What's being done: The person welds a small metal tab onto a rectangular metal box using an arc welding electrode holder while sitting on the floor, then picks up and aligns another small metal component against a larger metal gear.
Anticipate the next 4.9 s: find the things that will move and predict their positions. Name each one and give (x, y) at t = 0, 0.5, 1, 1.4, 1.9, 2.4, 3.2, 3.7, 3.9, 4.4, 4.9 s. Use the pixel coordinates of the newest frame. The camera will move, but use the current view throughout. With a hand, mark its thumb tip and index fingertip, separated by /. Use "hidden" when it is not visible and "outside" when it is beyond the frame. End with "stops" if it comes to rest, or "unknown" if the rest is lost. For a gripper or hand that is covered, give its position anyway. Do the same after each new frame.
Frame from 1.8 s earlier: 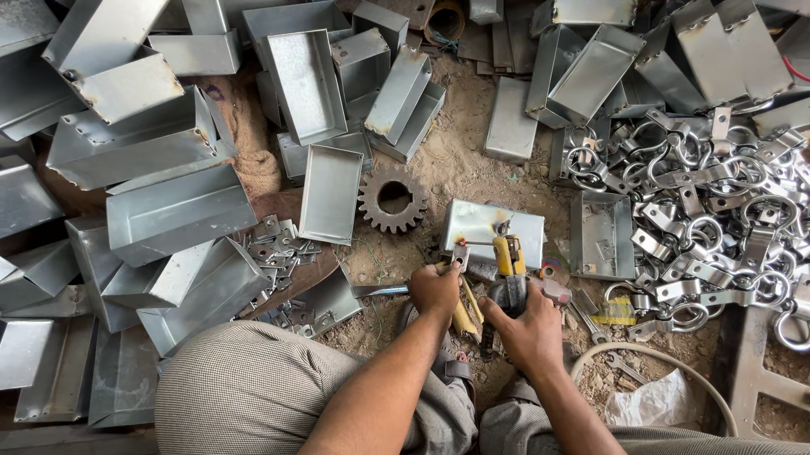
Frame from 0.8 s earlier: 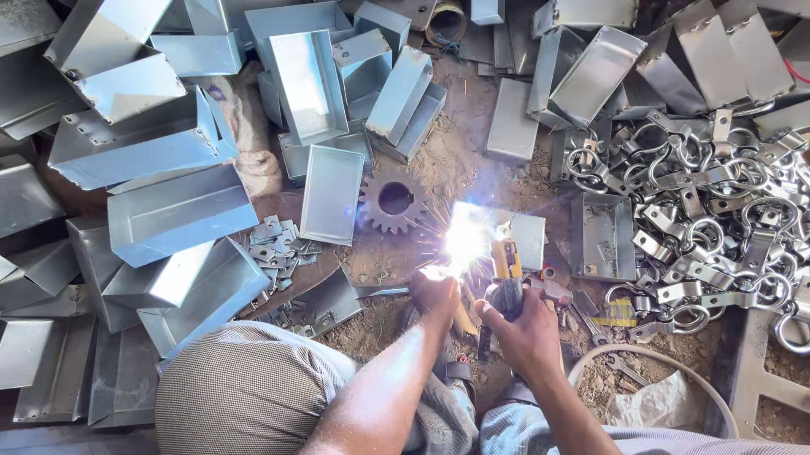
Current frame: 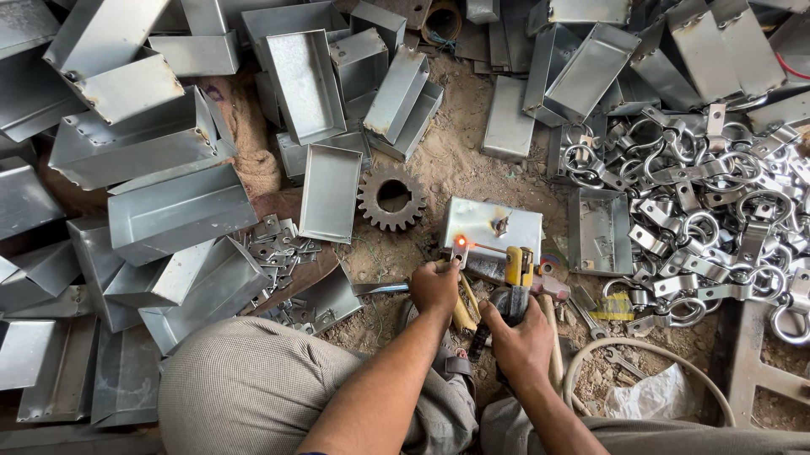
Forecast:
yellow and black electrode holder: (514, 288) (506, 286) (504, 286) (501, 285) (500, 286) (501, 286) (495, 274) (486, 276) (485, 277) (487, 277) (502, 270)
left hand: (457, 263)/(453, 273) (509, 338)/(460, 331) (516, 379)/(459, 353) (516, 376)/(459, 344) (516, 377)/(459, 344) (517, 378)/(463, 343) (527, 369)/(471, 372) (525, 363)/(468, 354) (523, 364)/(467, 345) (522, 364)/(469, 368) (523, 366)/(467, 336)
right hand: (484, 304)/(501, 309) (480, 304)/(501, 305) (473, 305)/(499, 310) (472, 304)/(497, 304) (471, 306)/(495, 302) (471, 306)/(496, 304) (467, 304)/(502, 298) (462, 306)/(498, 294) (460, 307)/(491, 293) (462, 306)/(495, 293) (470, 295)/(503, 290)

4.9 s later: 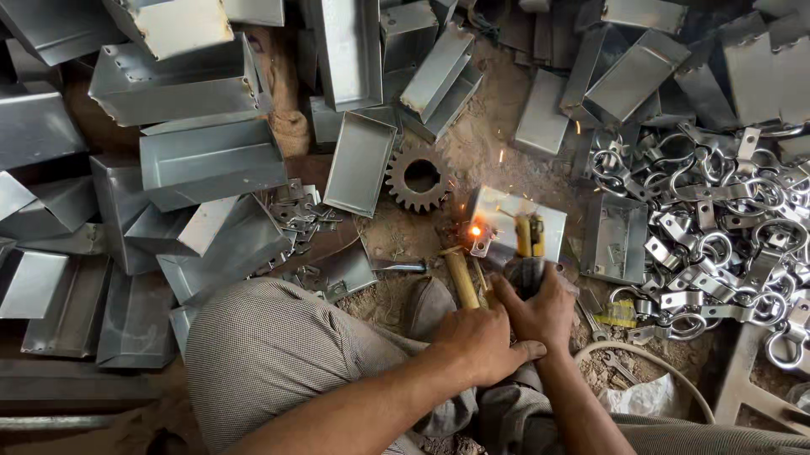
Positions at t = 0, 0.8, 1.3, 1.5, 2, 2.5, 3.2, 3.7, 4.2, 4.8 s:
yellow and black electrode holder: (528, 259) (556, 249) (672, 250) (723, 255) (752, 279) (773, 282) (686, 277) (651, 258) (607, 256) (587, 257)
small metal tab with hole: hidden hidden hidden hidden hidden (597, 272) (550, 187) (540, 197) (538, 206) (541, 208)
left hand: (543, 353)/(486, 319) (553, 367)/(512, 320) outside/(615, 419) outside/(634, 433) (579, 373)/(573, 344) (587, 306)/(591, 267) (558, 179)/(559, 177) (541, 189)/(540, 185) (538, 199)/(541, 193) (539, 199)/(537, 188)
right hand: (494, 280)/(525, 279) (520, 265)/(544, 273) (627, 249)/(643, 256) (671, 263)/(695, 267) (708, 268)/(714, 276) (733, 269)/(738, 276) (642, 280)/(658, 292) (614, 256)/(620, 268) (575, 258)/(587, 269) (557, 259)/(574, 270)

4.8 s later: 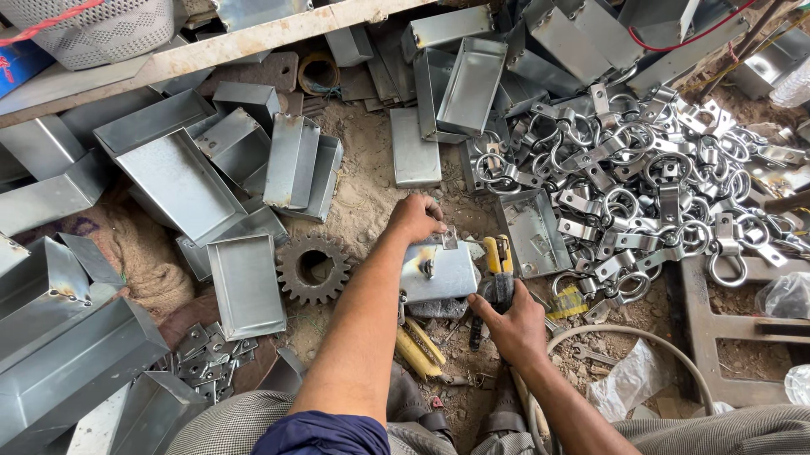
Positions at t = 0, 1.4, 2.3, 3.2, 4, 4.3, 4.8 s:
yellow and black electrode holder: (499, 281) (493, 278) (493, 281) (512, 273) (478, 292) stops
left hand: (444, 231)/(437, 221) (441, 230)/(431, 219) (434, 222)/(432, 217) (446, 232)/(448, 223) (402, 174)/(418, 172) (400, 172)/(412, 169) (403, 170)/(414, 166)
right hand: (471, 296)/(495, 296) (466, 293)/(492, 295) (467, 294)/(487, 293) (480, 287)/(504, 285) (464, 321)/(494, 297) stops

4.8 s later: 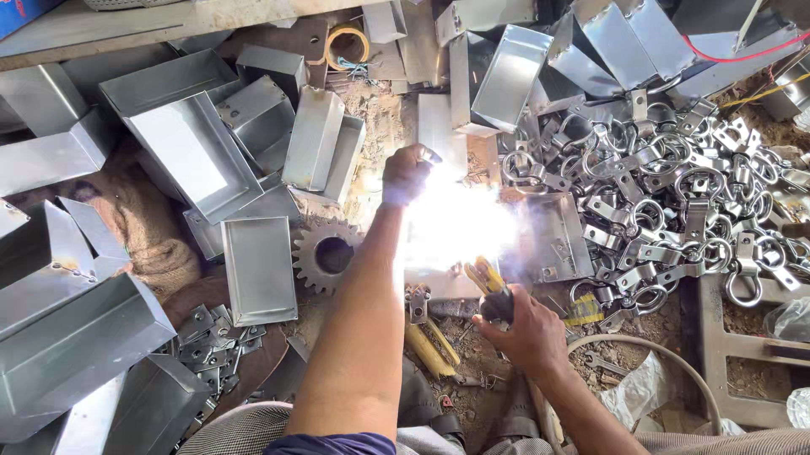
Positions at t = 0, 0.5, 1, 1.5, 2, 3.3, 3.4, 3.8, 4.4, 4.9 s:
yellow and black electrode holder: (494, 294) (501, 293) (517, 284) (513, 287) (514, 287) (512, 284) (511, 283) (505, 282) (507, 284) (513, 279)
right hand: (477, 322)/(506, 301) (481, 317)/(511, 300) (493, 310)/(522, 301) (496, 317)/(519, 312) (495, 318)/(518, 311) (497, 315)/(522, 307) (496, 316)/(521, 308) (494, 315)/(515, 306) (495, 314)/(518, 306) (500, 310)/(519, 305)

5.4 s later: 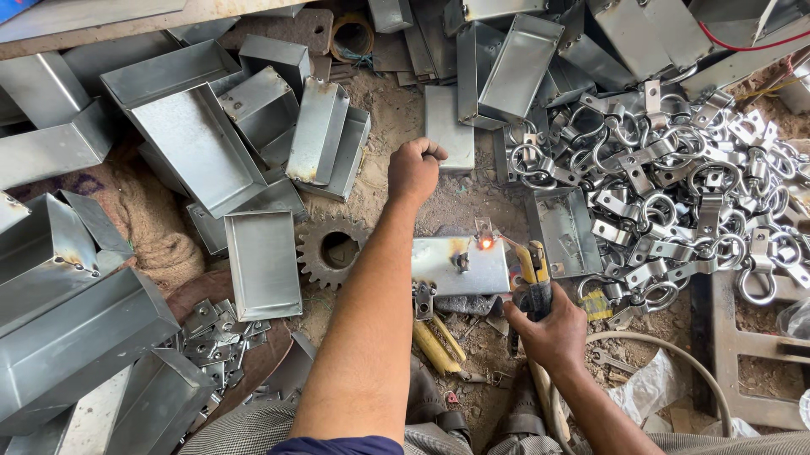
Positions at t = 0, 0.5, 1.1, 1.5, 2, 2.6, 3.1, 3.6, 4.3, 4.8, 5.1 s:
yellow and black electrode holder: (534, 286) (626, 292) (643, 367) (674, 368) (653, 376) (654, 422) stops
rectangular metal box with welded stud: (459, 265) (459, 265) (459, 265) (459, 265) (459, 265) (459, 265) (459, 265) (454, 261) (461, 253) (502, 257) (529, 293)
small metal tab with hole: (424, 301) (424, 301) (424, 301) (424, 301) (424, 301) (424, 301) (424, 301) (424, 301) (441, 284) hidden hidden
small metal tab with hole: (483, 230) (483, 230) (483, 230) (483, 230) (483, 230) (483, 230) (483, 230) (483, 230) (497, 225) (541, 267) hidden
left hand: (429, 160)/(442, 156) (430, 146)/(446, 144) (492, 275)/(502, 260) (459, 295)/(467, 266) (494, 300)/(505, 261) (459, 278)/(464, 249) (399, 235)/(392, 220) (414, 216)/(387, 214) (403, 220)/(400, 225) (489, 235)/(486, 217) (518, 259)/(515, 239)
right hand: (507, 305)/(526, 297) (572, 278)/(602, 263) (625, 344)/(608, 316) (659, 367)/(635, 328) (654, 386)/(633, 344) (654, 359)/(656, 354) outside (750, 322)/(758, 308) (802, 315)/(808, 297) (800, 325)/(807, 306) (802, 339)/(806, 318)

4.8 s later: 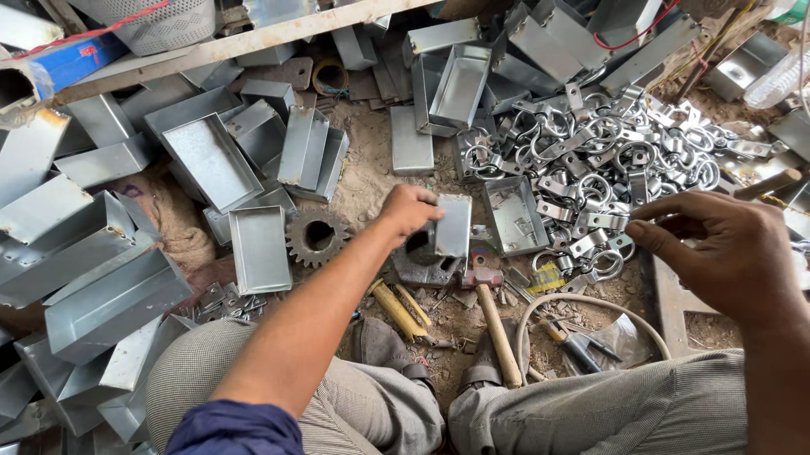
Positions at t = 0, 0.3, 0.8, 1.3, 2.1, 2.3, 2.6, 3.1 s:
rectangular metal box with welded stud: (445, 226) (450, 232) (507, 260) (484, 248) (451, 241) (453, 250) (454, 276) (461, 281)
small metal tab with hole: hidden hidden hidden (466, 303) (449, 294) (435, 296) hidden hidden
left hand: (441, 214)/(439, 201) (447, 219)/(446, 205) (491, 261)/(495, 247) (481, 253)/(485, 239) (456, 229)/(460, 225) (462, 239)/(466, 231) (465, 271)/(473, 260) (469, 292)/(479, 271)
right hand: (633, 229)/(641, 216) (629, 236)/(635, 222) (635, 236)/(640, 222) (631, 243)/(635, 226) (606, 253)/(609, 237) (547, 282)/(553, 263) (515, 277)/(519, 247) (501, 295)/(500, 258)

